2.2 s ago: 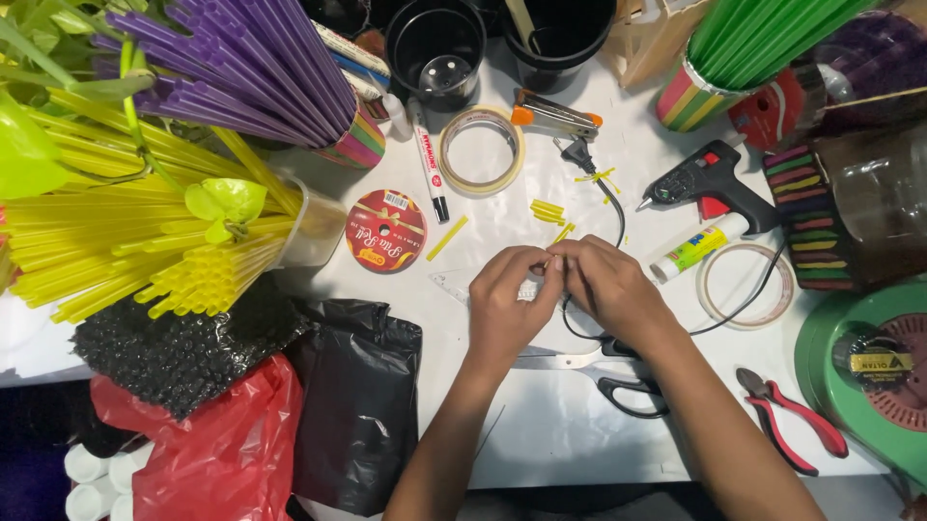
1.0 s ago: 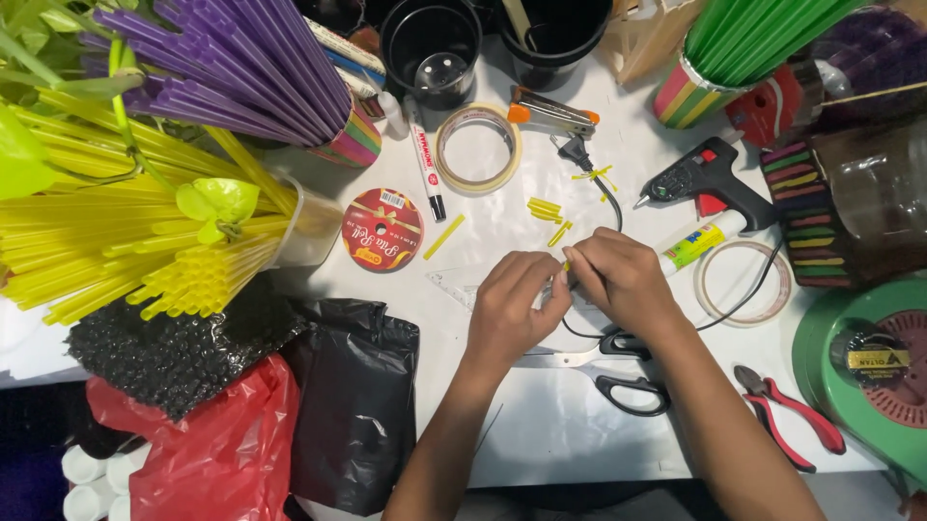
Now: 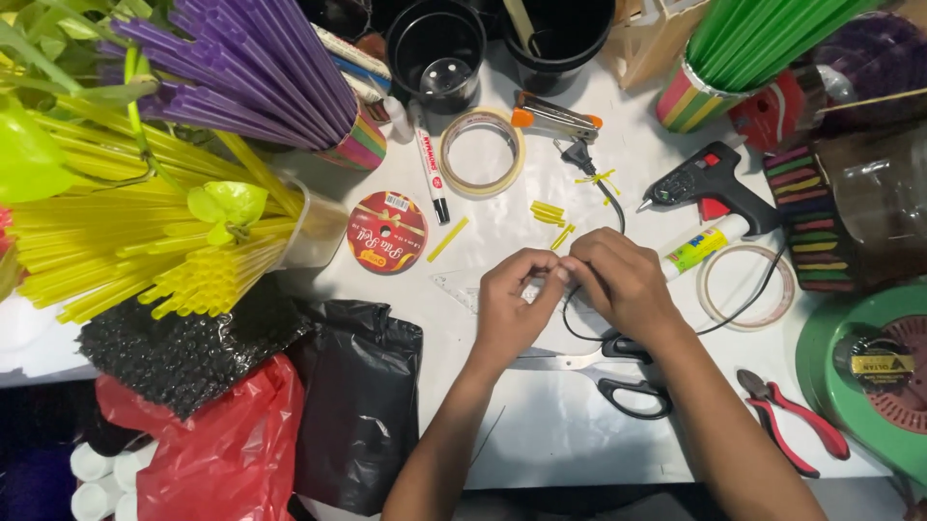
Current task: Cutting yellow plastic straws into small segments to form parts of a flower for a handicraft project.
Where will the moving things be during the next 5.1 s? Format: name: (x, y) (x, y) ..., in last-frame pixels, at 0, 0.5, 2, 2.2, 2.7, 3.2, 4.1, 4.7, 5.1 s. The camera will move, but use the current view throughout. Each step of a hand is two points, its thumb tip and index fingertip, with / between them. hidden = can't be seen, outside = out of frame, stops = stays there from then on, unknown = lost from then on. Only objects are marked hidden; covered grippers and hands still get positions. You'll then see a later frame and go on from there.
short yellow straw piece: hidden hidden (558, 250) (553, 253) (555, 244) (549, 251) (529, 247) (551, 259) (569, 273)
black-handled scissors: (594, 362) (594, 362) (594, 362) (594, 362) (594, 362) (594, 362) (611, 381) (661, 367) (594, 363)
left hand: (561, 268)/(564, 272) (571, 274)/(573, 275) (552, 258)/(550, 239) (542, 254)/(540, 238) (544, 254)/(538, 242) (544, 256)/(548, 255) (525, 258)/(526, 254) (547, 269)/(549, 278) (563, 284)/(561, 290)
right hand: (561, 256)/(571, 272) (578, 250)/(589, 281) (575, 248)/(579, 237) (564, 258)/(564, 253) (563, 254)/(563, 242) (557, 270)/(561, 255) (649, 419)/(653, 360) (655, 426)/(639, 400) (589, 411)/(578, 415)

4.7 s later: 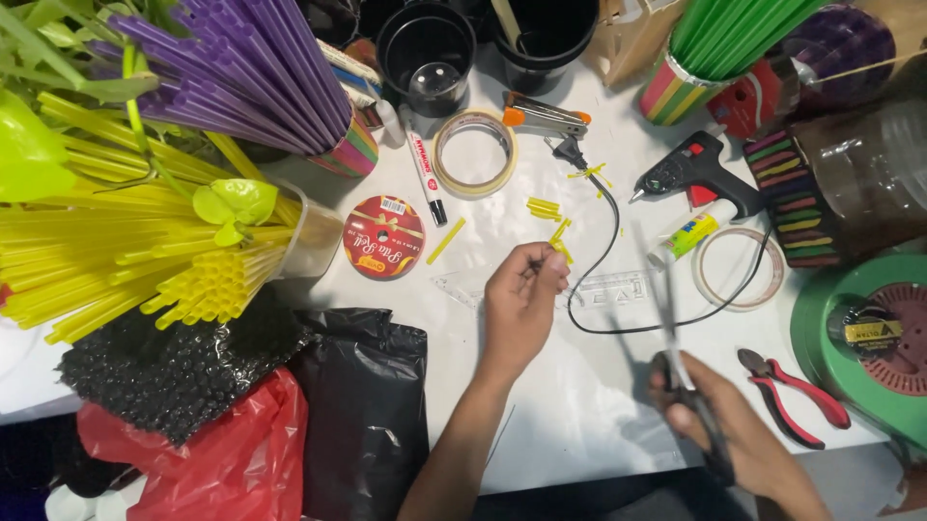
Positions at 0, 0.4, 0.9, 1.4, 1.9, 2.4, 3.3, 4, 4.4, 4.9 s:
short yellow straw piece: (561, 249) (581, 261) (592, 269) stops
black-handled scissors: (672, 352) (608, 350) (612, 341) (616, 337) (616, 335) (616, 336) (619, 336) stops
left hand: (558, 259)/(559, 268) (576, 271)/(573, 279) (586, 280)/(588, 289) (595, 285)/(596, 293) (595, 285)/(596, 293) (595, 284)/(595, 293) (594, 283)/(593, 295) (595, 285)/(593, 295) (596, 284)/(592, 296) (593, 286)/(586, 299)
right hand: (672, 410)/(651, 386) (610, 398)/(595, 404) (614, 387)/(593, 393) (616, 381)/(601, 391) (613, 379)/(608, 390) (612, 375)/(610, 388) (615, 376)/(616, 389) (616, 378)/(617, 390) stops

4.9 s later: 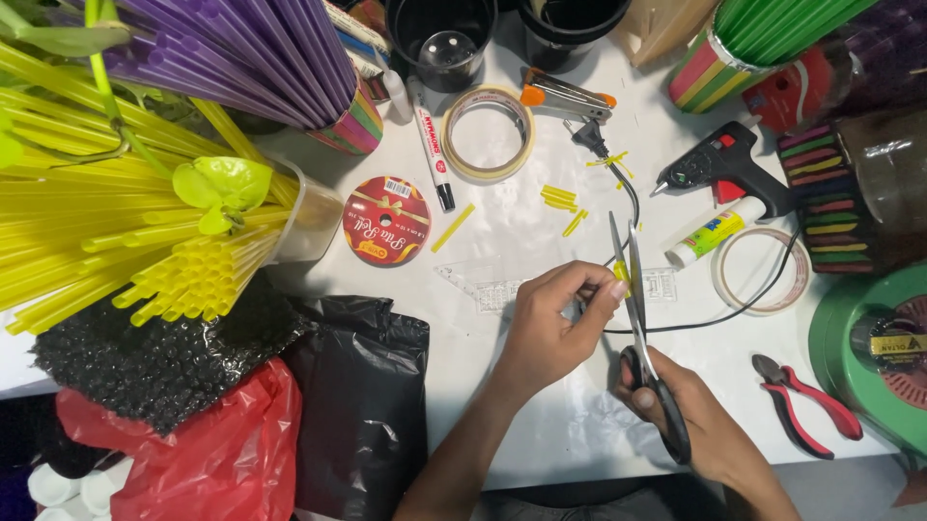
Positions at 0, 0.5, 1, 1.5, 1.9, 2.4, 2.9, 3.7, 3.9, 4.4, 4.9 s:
short yellow straw piece: (620, 274) (622, 272) (620, 279) (621, 286) (623, 291) (625, 299) (626, 302) (624, 314) (624, 316) (626, 321) (626, 324)
black-handled scissors: (640, 343) (638, 340) (638, 344) (640, 347) (643, 348) (645, 350) (645, 352) (649, 356) stops
left hand: (619, 287)/(610, 300) (616, 281)/(616, 291) (616, 288)/(613, 301) (616, 292)/(612, 305) (619, 296)/(613, 308) (620, 299)/(616, 312) (620, 302)/(615, 315) (618, 315)/(608, 329) (619, 316)/(608, 330) (620, 319)/(614, 332) (619, 324)/(617, 333)
right hand: (635, 386)/(625, 390) (630, 382)/(626, 388) (631, 387)/(625, 392) (633, 390)/(625, 392) (637, 392)/(628, 394) (639, 393)/(633, 392) (640, 393)/(636, 396) (648, 401)/(643, 403) (652, 404)/(650, 405) stops

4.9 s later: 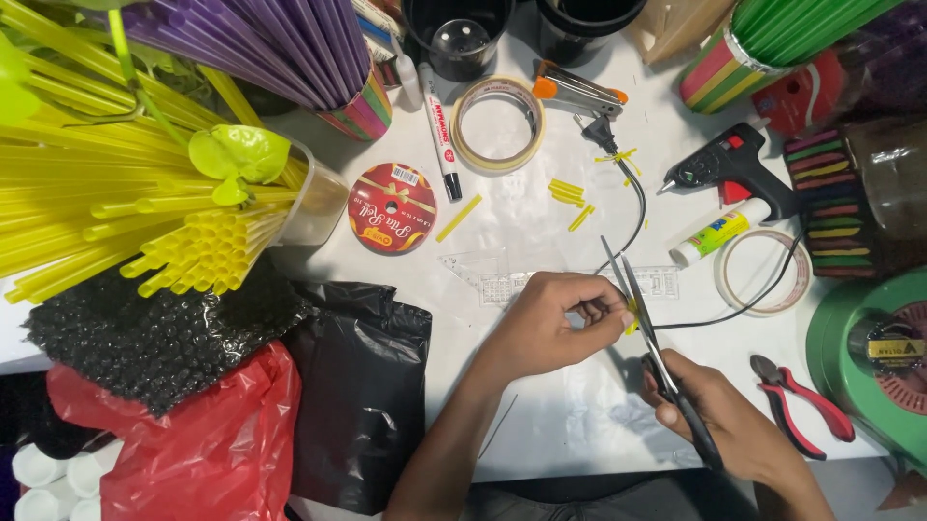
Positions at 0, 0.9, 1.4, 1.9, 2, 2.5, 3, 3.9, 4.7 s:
short yellow straw piece: (632, 318) (633, 320) (605, 286) (631, 344) (632, 340) (632, 316) (624, 326) (634, 330) (638, 316)
black-handled scissors: (653, 355) (654, 355) (725, 372) (727, 287) (723, 287) (732, 299) (721, 303) (734, 321) (653, 382)
left hand: (624, 317)/(622, 327) (626, 320)/(623, 329) (602, 286)/(595, 298) (626, 343)/(624, 346) (622, 339)/(622, 343) (620, 312)/(618, 314) (612, 321)/(615, 321) (625, 327)/(624, 330) (625, 314)/(622, 326)
right hand: (653, 401)/(653, 402) (653, 401)/(655, 401) (766, 453)/(730, 442) (645, 331)/(674, 317) (645, 329)/(672, 317) (647, 321)/(678, 318) (633, 324)/(660, 313) (649, 333)/(679, 328) (656, 430)/(638, 425)

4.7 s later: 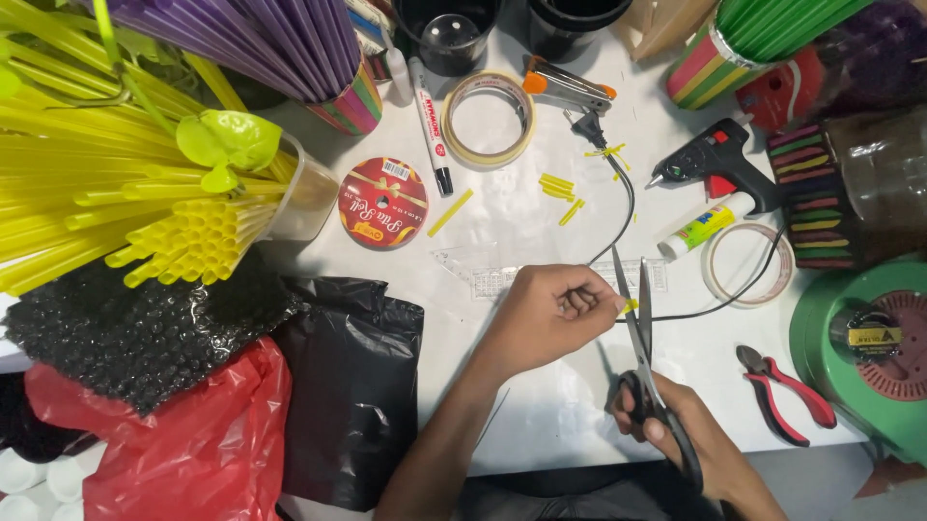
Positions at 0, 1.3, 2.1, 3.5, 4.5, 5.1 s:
short yellow straw piece: (629, 307) (626, 321) (625, 319) (541, 208) (543, 209) (554, 212)
black-handled scissors: (643, 372) (641, 368) (640, 368) (629, 364) (607, 360) (607, 360)
tiny yellow straw sliver: hidden hidden hidden (577, 328) (565, 331) (626, 143)
left hand: (616, 304)/(613, 317) (615, 319)/(619, 326) (615, 317)/(619, 324) (532, 214)/(535, 216) (533, 214)/(537, 212) (545, 220)/(548, 216)
right hand: (647, 419)/(629, 415) (643, 412)/(636, 417) (644, 412)/(637, 416) (653, 398)/(666, 348) (587, 329)/(576, 319) (641, 142)/(637, 137)

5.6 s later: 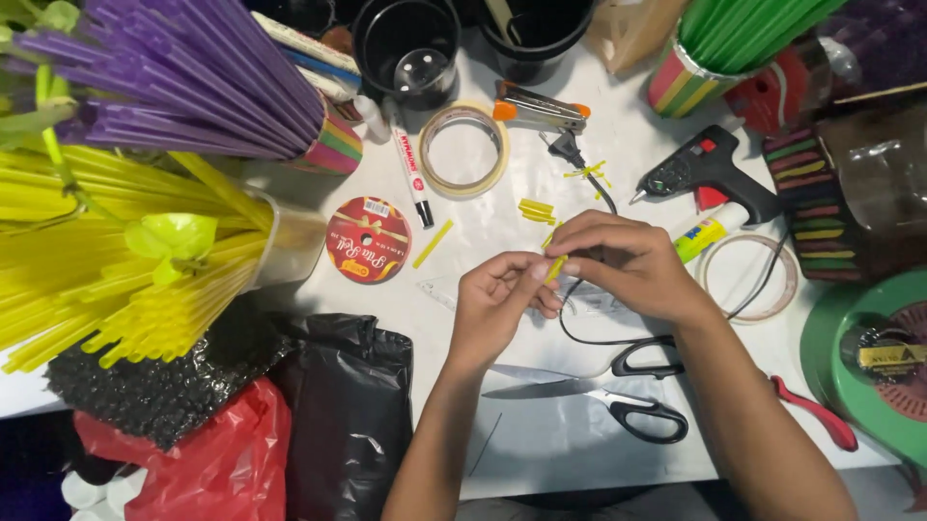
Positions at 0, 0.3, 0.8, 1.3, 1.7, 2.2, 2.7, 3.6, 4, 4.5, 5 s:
right hand: (560, 264)/(550, 249) (562, 265)/(562, 249) (550, 273)/(549, 274) (556, 264)/(553, 263) (561, 261)/(557, 264) (560, 261)/(553, 260) (561, 261)/(555, 258) (558, 256)/(553, 255) (557, 254)/(541, 249) stops

